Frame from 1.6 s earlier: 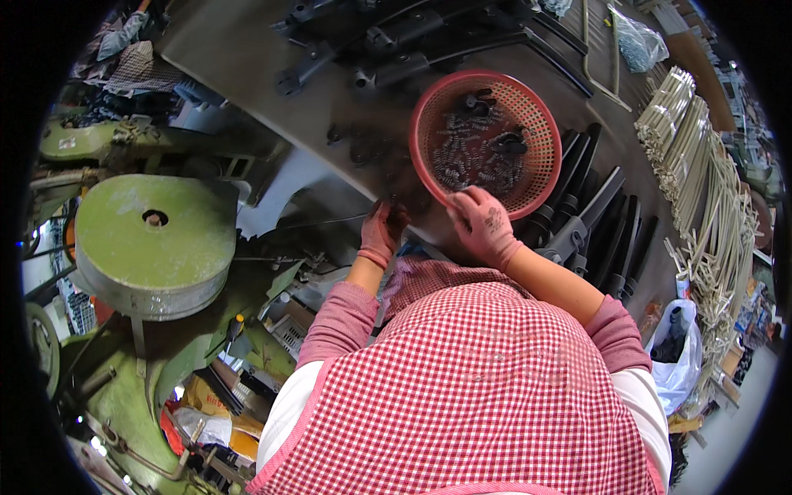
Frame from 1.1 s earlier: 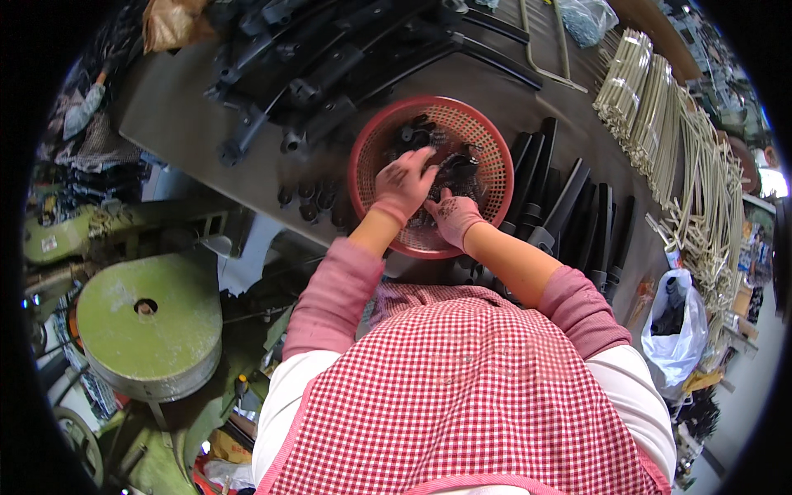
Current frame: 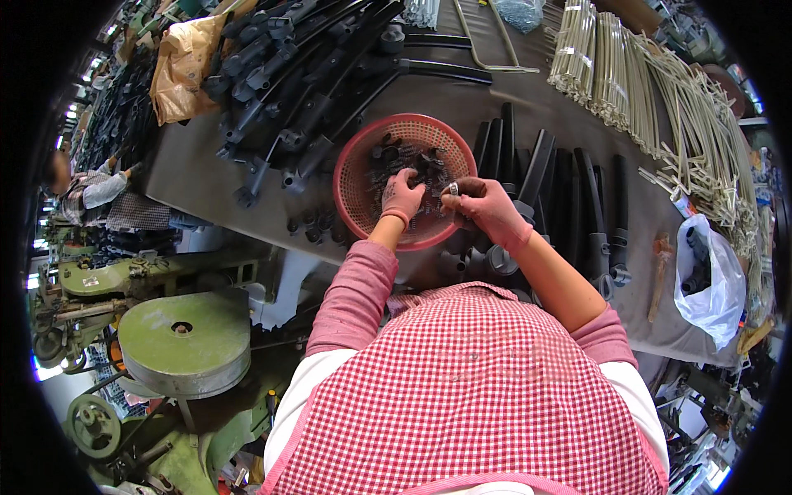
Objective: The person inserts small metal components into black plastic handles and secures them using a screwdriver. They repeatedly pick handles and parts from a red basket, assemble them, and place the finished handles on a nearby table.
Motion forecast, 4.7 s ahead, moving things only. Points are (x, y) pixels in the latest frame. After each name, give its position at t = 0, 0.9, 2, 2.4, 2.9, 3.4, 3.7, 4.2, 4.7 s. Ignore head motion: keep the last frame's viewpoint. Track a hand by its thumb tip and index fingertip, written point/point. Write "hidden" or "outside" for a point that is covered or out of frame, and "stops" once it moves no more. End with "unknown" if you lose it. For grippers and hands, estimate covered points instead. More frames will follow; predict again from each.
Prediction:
small black plastic lever: (413, 181) (425, 173) (420, 251) (405, 272) (334, 271) hidden hidden hidden hidden
handful of small metal springs: (452, 189) (453, 177) (442, 258) (440, 259) (439, 259) (455, 244) (488, 234) (481, 213) (477, 215)
left hand: (422, 181)/(413, 171) (407, 180)/(409, 168) (408, 264)/(413, 261) (399, 284)/(398, 283) (340, 268)/(336, 264) (398, 189)/(398, 182) (417, 150)/(416, 150) (378, 156)/(381, 150) (388, 153)/(390, 154)
right hand: (449, 196)/(445, 197) (461, 181)/(452, 177) (438, 264)/(429, 253) (411, 276)/(406, 280) (421, 255)/(420, 256) (449, 231)/(447, 232) (495, 220)/(482, 217) (485, 193)/(471, 189) (481, 211)/(471, 202)

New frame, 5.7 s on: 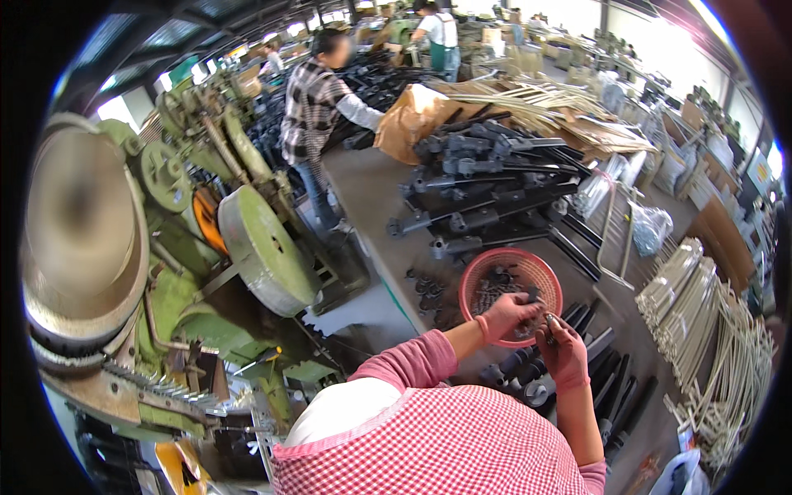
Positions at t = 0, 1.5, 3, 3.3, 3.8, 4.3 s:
small black plastic lever: (531, 298) (533, 303) (474, 355) hidden hidden hidden
small black plastic lever: hidden hidden hidden (533, 309) (506, 330) (495, 323)
handful of small metal springs: (549, 319) (544, 318) hidden (537, 364) (510, 343) (508, 346)
left hand: (538, 305)/(543, 307) (525, 308)/(532, 318) (510, 309)/(515, 306) (530, 320)/(532, 317) (503, 347)/(508, 334) (495, 333)/(500, 333)
right hand: (557, 318)/(548, 314) (554, 323)/(548, 316) (470, 360)/(480, 363) (540, 354)/(531, 363) (516, 335)/(510, 339) (510, 352)/(511, 343)

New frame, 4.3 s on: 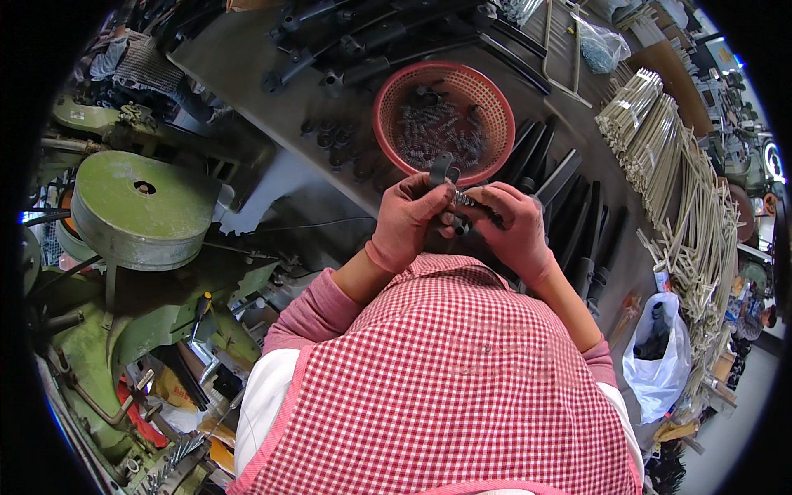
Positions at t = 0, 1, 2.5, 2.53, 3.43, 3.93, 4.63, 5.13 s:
small black plastic lever: (439, 171) (442, 173) (434, 222) (433, 222) (426, 223) (406, 215) (403, 216) hidden
handful of small metal springs: (467, 200) (486, 195) (444, 209) (443, 210) (447, 227) (426, 228) hidden hidden
left hand: (445, 187)/(449, 183) (440, 190)/(451, 186) (407, 207)/(427, 208) (407, 207)/(427, 207) (408, 231)/(416, 225) (395, 224)/(407, 217) (398, 221)/(402, 214) (444, 146)/(446, 138)
right hand: (471, 208)/(469, 195) (472, 201)/(465, 193) (443, 210)/(436, 211) (442, 211)/(438, 211) (433, 232)/(435, 221) (414, 229)/(416, 215) (411, 219)/(412, 209) (415, 219)/(413, 209)

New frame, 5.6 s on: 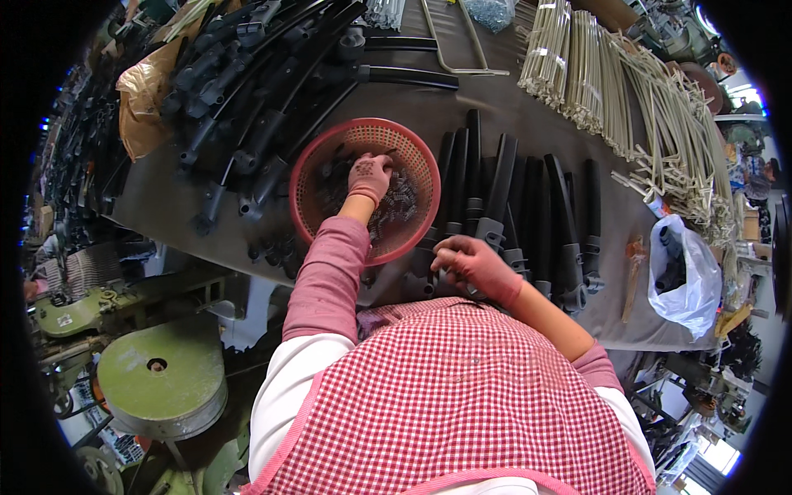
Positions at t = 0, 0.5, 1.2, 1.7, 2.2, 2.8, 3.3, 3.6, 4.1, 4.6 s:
small black plastic lever: (390, 156) (417, 213) (431, 281) (373, 305) hidden hidden hidden hidden hidden hidden
small black plastic lever: hidden hidden hidden hidden hidden (409, 199) (413, 254) (417, 271) (410, 261) (411, 267)
handful of small metal springs: hidden (444, 230) hidden hidden hidden hidden (445, 269) (437, 284) (438, 273) (437, 276)
left hand: (386, 168)/(389, 162) (405, 222)/(414, 221) (421, 288)/(424, 280) (353, 304)/(350, 296) (352, 177)/(349, 177) (400, 217)/(407, 210) (427, 279)/(424, 261) (424, 287)/(424, 271) (425, 276)/(427, 269) (428, 278)/(426, 276)
right hand: (443, 252)/(436, 253) (457, 228)/(442, 218) (438, 283)/(431, 271) (384, 313)/(385, 300) (404, 288)/(398, 283) (457, 254)/(446, 253) (457, 274)/(445, 262) (450, 286)/(434, 276) (440, 287)/(426, 277) (440, 292)/(430, 286)

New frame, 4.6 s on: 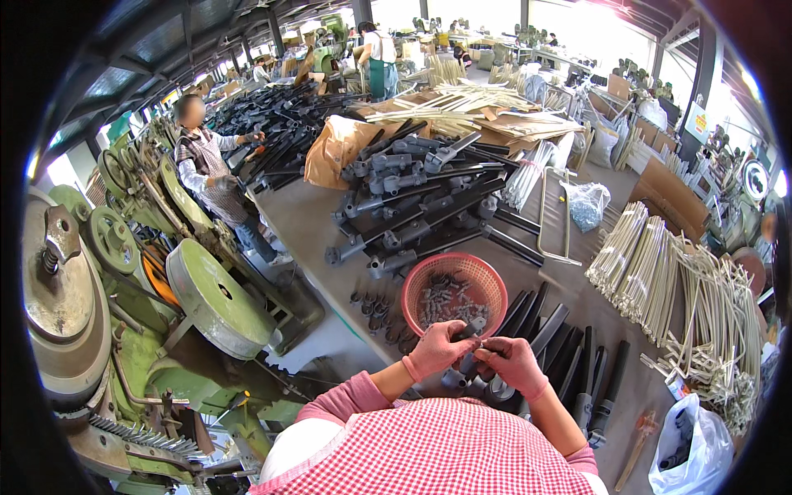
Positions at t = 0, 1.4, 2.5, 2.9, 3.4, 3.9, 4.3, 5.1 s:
small black plastic lever: (469, 330) (498, 325) (483, 315) (495, 294) (481, 327) (398, 376) (407, 358) hidden
handful of small metal springs: (481, 344) hidden (497, 332) hidden hidden hidden hidden hidden
left hand: (476, 341)/(474, 343) (501, 338)/(501, 339) (483, 322)/(486, 325) (484, 304)/(493, 309) (471, 336)/(472, 338) (402, 381)/(397, 375) (410, 363)/(408, 351) (448, 286)/(441, 287)
right hand: (479, 352)/(473, 352) (504, 348)/(498, 348) (509, 330)/(506, 330) (502, 316)/(504, 308) (486, 336)/(482, 334) (465, 380)/(461, 386) (483, 364)/(477, 374) (495, 349)/(493, 352)

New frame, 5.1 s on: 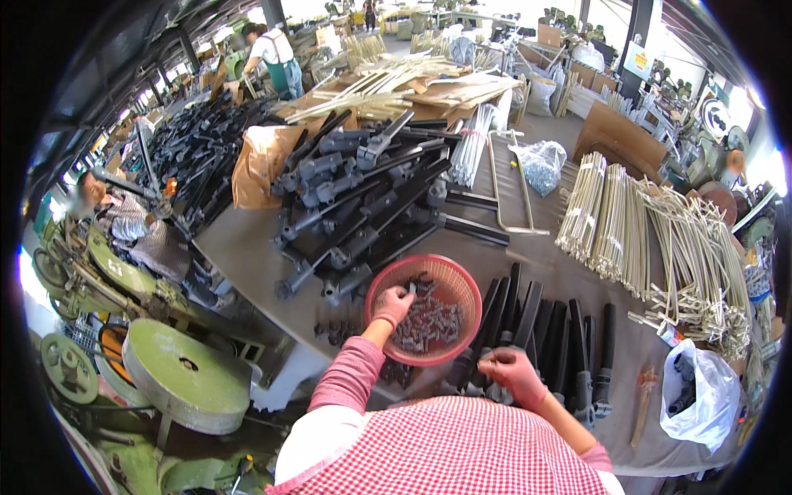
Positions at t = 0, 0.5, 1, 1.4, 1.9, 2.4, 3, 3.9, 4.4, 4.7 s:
small black plastic lever: (411, 291) (454, 336) (430, 390) (420, 387) hidden hidden hidden hidden hidden hidden
small black plastic lever: hidden hidden hidden hidden hidden (431, 306) (438, 351) (405, 389) hidden hidden
left hand: (413, 294)/(406, 296) (446, 346)/(451, 340) (416, 395)/(416, 385) (407, 321)/(407, 314) (411, 306)/(413, 299) (433, 316)/(442, 314) (428, 363)/(434, 358) (405, 397)/(400, 387) (426, 303)/(432, 297) (430, 302)/(436, 296)
right hand: (483, 364)/(481, 366) (464, 351)/(460, 343) (433, 404)/(436, 390) (426, 387)/(427, 384) (495, 375)/(492, 382) (469, 326)/(466, 318) (448, 362)/(444, 355) (450, 353)/(452, 345) (468, 317)/(468, 313) (460, 321)/(457, 317)

